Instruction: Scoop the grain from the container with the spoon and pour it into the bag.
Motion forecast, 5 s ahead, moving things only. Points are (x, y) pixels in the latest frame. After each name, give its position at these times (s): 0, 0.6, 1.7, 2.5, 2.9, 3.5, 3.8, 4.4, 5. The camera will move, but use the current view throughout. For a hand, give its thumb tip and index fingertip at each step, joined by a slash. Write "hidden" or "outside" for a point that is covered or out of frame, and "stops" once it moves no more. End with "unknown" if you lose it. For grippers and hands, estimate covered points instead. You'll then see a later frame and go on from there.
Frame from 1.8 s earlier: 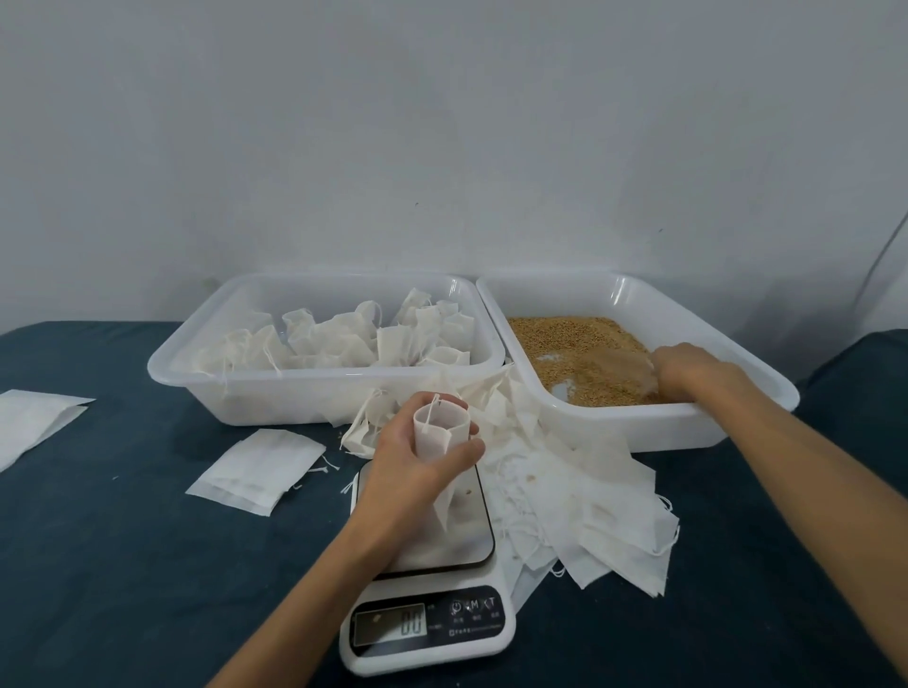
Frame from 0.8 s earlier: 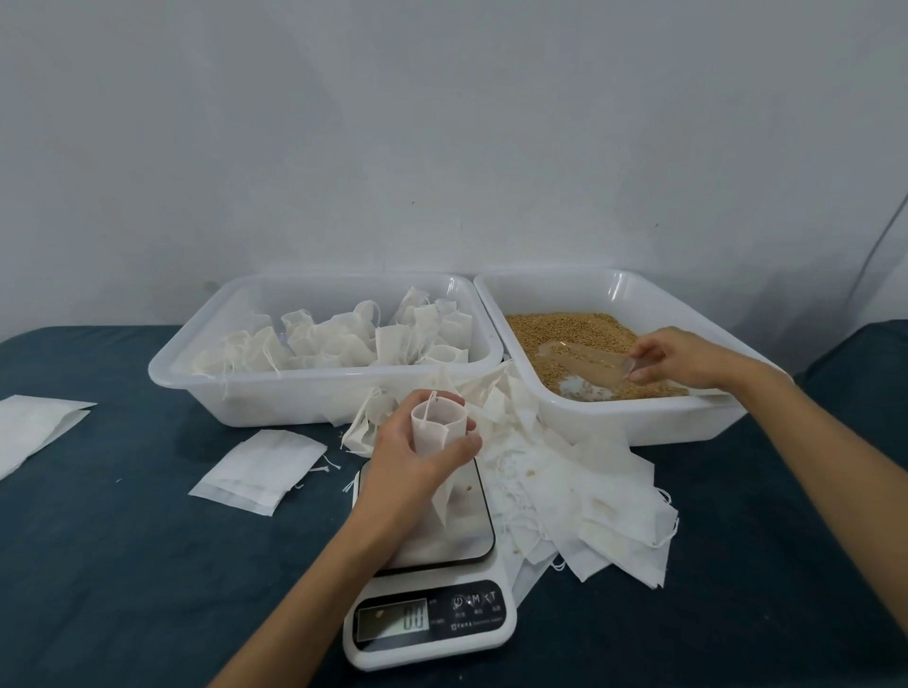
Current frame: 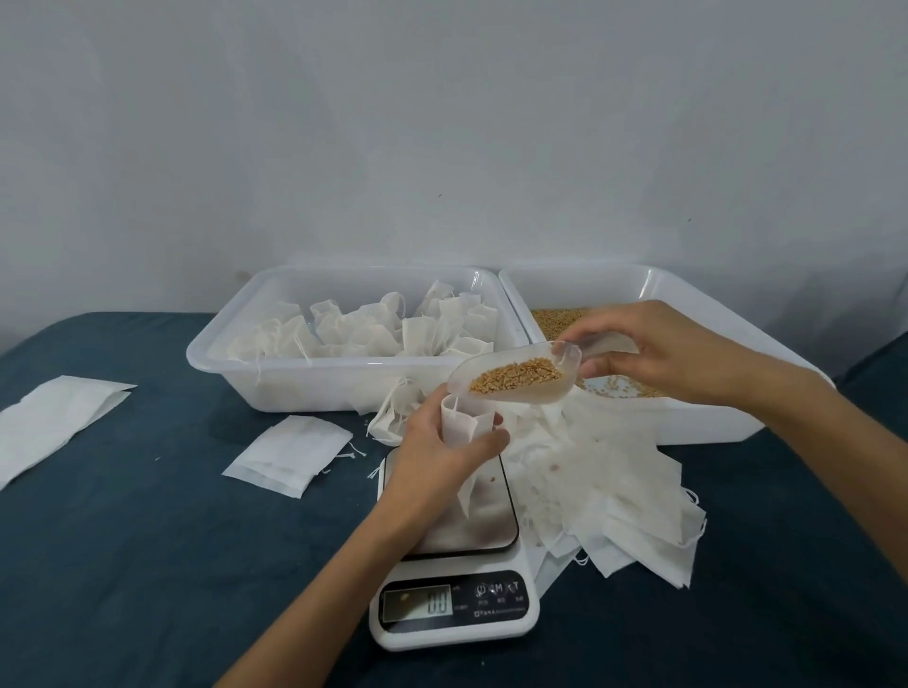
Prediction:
right hand: (578, 368)/(557, 351) (595, 340)/(566, 317) (586, 338)/(556, 314) (587, 336)/(557, 310) stops

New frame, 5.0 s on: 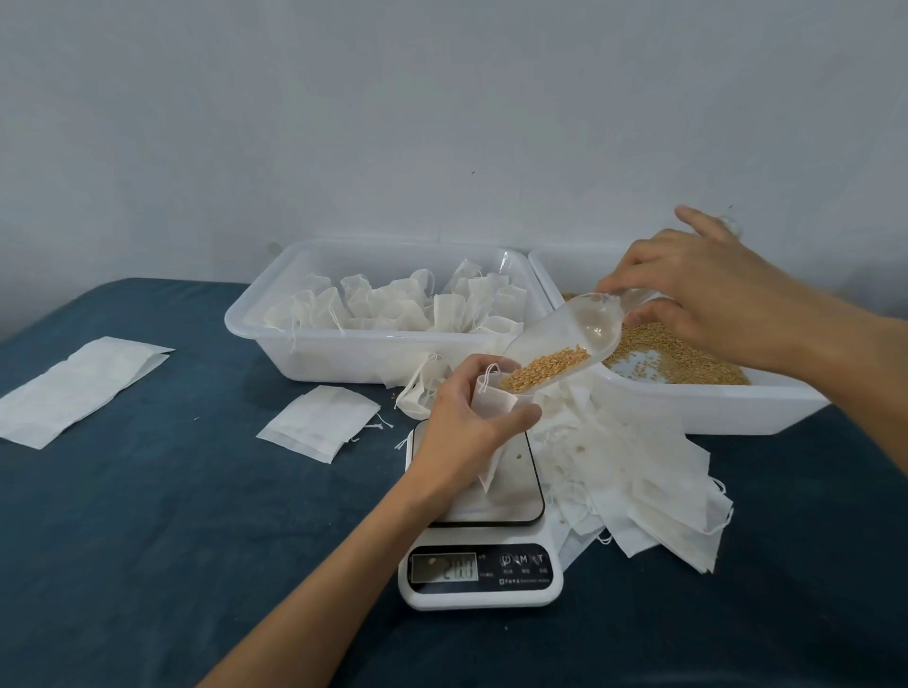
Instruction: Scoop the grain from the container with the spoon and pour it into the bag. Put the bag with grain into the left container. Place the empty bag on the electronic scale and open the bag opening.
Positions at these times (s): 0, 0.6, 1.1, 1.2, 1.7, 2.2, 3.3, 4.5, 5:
clear plastic scoop: (565, 342) (561, 340) (557, 339) (556, 338) (588, 334) (645, 366) (657, 359) stops
white drawstring filter bag: (492, 410) (491, 409) (490, 409) (489, 409) (486, 412) (496, 413) (416, 287) (421, 297) (421, 297)
white drawstring filter bag: (321, 421) (321, 421) (321, 421) (321, 421) (321, 421) (321, 421) (321, 421) (343, 407) (338, 404)
left hand: (534, 410)/(517, 372) (536, 408)/(516, 368) (533, 404)/(514, 365) (534, 404)/(512, 364) (530, 407)/(510, 366) (487, 369)/(515, 373) (407, 252)/(426, 263) (355, 426)/(342, 422) (337, 426)/(358, 396)
right hand: (629, 315)/(597, 288) (625, 312)/(593, 284) (623, 310)/(589, 284) (623, 311)/(589, 284) (636, 340)/(619, 321) (691, 378)/(687, 376) (532, 355)/(512, 358) (555, 344)/(524, 354) (547, 350)/(517, 360)

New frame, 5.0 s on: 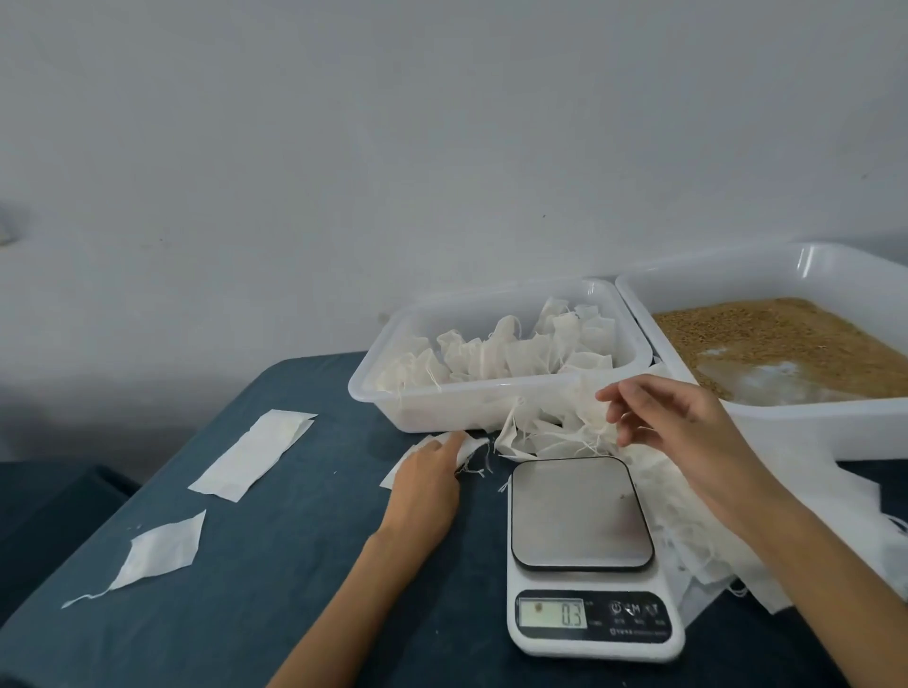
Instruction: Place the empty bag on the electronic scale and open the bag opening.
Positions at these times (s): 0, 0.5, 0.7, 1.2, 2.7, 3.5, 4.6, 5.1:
white drawstring filter bag: (443, 452) (502, 415) (573, 453) (591, 446) (580, 420) stops
left hand: (445, 473)/(461, 444) (500, 446)/(489, 461) (577, 408)/(555, 453) (577, 420)/(577, 447) (566, 426)/(554, 412) (548, 421)/(575, 411) (539, 415)/(561, 401) (533, 409)/(547, 390)
right hand: (627, 386)/(598, 398) (604, 406)/(585, 414) (580, 433)/(575, 427) (589, 418)/(595, 416) (606, 404)/(613, 403) (603, 405)/(609, 417) (592, 418)/(615, 451) (612, 398)/(640, 447)

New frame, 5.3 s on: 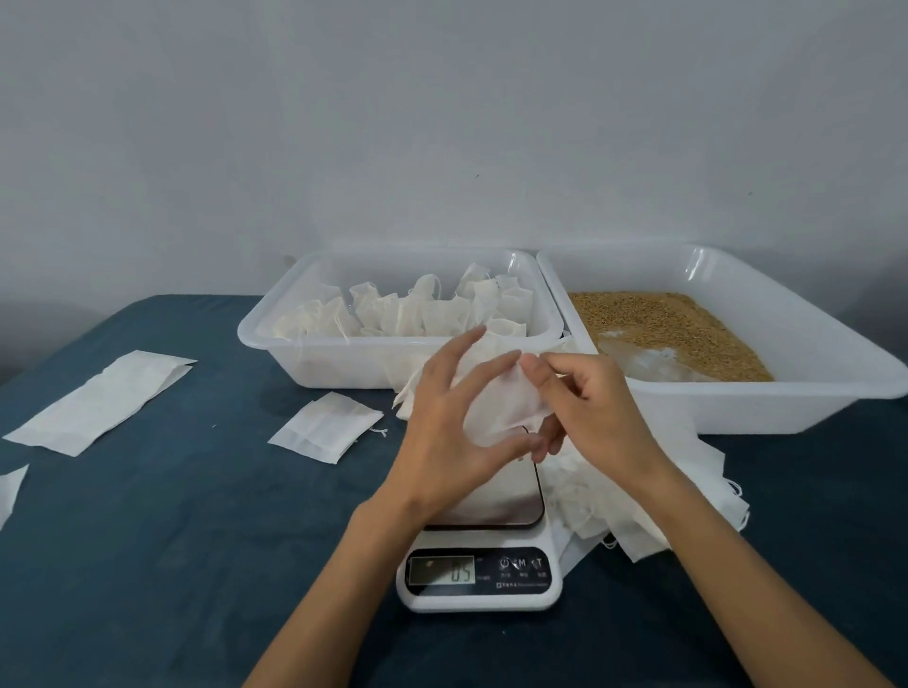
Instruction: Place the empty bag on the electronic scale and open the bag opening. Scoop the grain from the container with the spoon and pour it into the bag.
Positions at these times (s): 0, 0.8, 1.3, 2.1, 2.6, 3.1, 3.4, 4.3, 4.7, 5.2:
clear plastic scoop: (643, 362) (643, 362) (643, 362) (643, 362) (643, 362) (643, 362) (645, 360) (730, 349) (694, 319) (706, 319)
white drawstring filter bag: (504, 394) (510, 412) (508, 404) (538, 342) (511, 420) (492, 404) (484, 397) stops
left hand: (536, 431)/(516, 354) (522, 427)/(516, 355) (525, 424)/(515, 355) (512, 399)/(504, 397) (527, 431)/(540, 375) (543, 413)/(516, 386) (534, 406)/(505, 385) (528, 409)/(510, 394) (532, 414)/(512, 394) (533, 415)/(514, 400)
right hand: (525, 354)/(517, 387) (516, 286)/(495, 377) (485, 262)/(504, 362) (537, 166)/(540, 293) unknown

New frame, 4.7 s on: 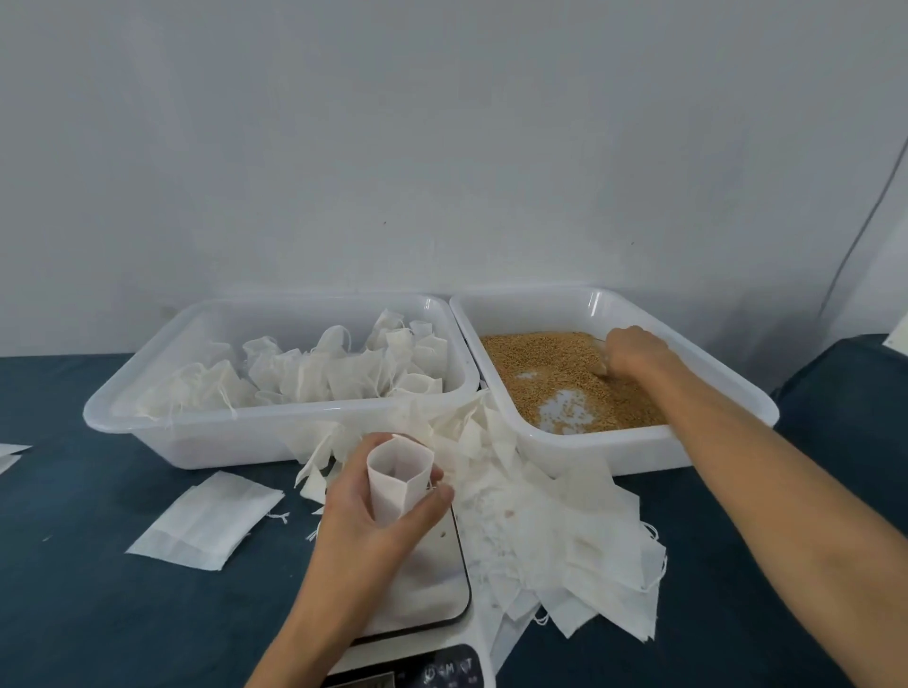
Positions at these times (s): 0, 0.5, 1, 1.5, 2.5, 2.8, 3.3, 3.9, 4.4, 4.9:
clear plastic scoop: (599, 360) (610, 362) (581, 346) (474, 421) (467, 424) (470, 425) (469, 429) (460, 431) stops
left hand: (449, 494)/(427, 468) (450, 495)/(430, 475) (450, 491)/(426, 469) (446, 494)/(427, 461) (452, 498)/(420, 455) (454, 496)/(421, 455) (453, 498)/(420, 453) (451, 498)/(415, 441) (450, 497)/(416, 442) (449, 502)/(412, 434)
right hand: (596, 367)/(616, 362) (634, 364)/(648, 362) (618, 362)/(627, 373) (547, 404)/(522, 395) (554, 378)/(524, 363) (556, 378)/(524, 363) (555, 378)/(523, 365) (546, 381)/(516, 367) stops

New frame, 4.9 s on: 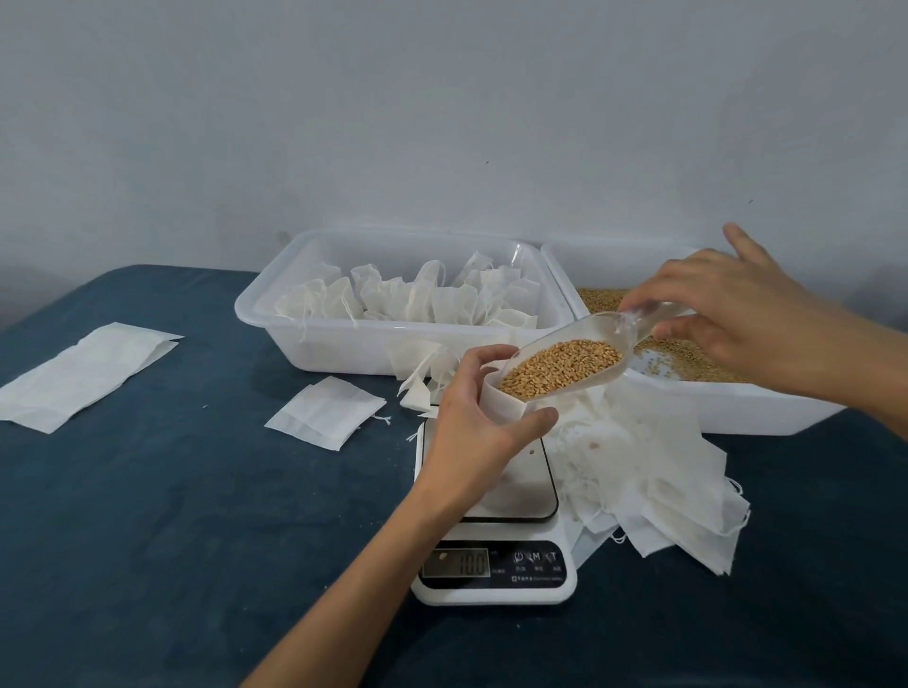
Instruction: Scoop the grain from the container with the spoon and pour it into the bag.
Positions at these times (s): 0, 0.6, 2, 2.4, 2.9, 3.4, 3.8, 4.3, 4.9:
clear plastic scoop: (570, 357) (569, 358) (568, 357) (569, 356) (567, 357) (567, 355) (567, 355) (566, 359) (611, 313)
right hand: (658, 320)/(627, 304) (656, 321)/(626, 303) (656, 322)/(625, 303) (656, 319)/(627, 300) (655, 321)/(625, 305) (657, 320)/(626, 302) (655, 321)/(624, 302) (655, 329)/(623, 315) (669, 329)/(649, 316)

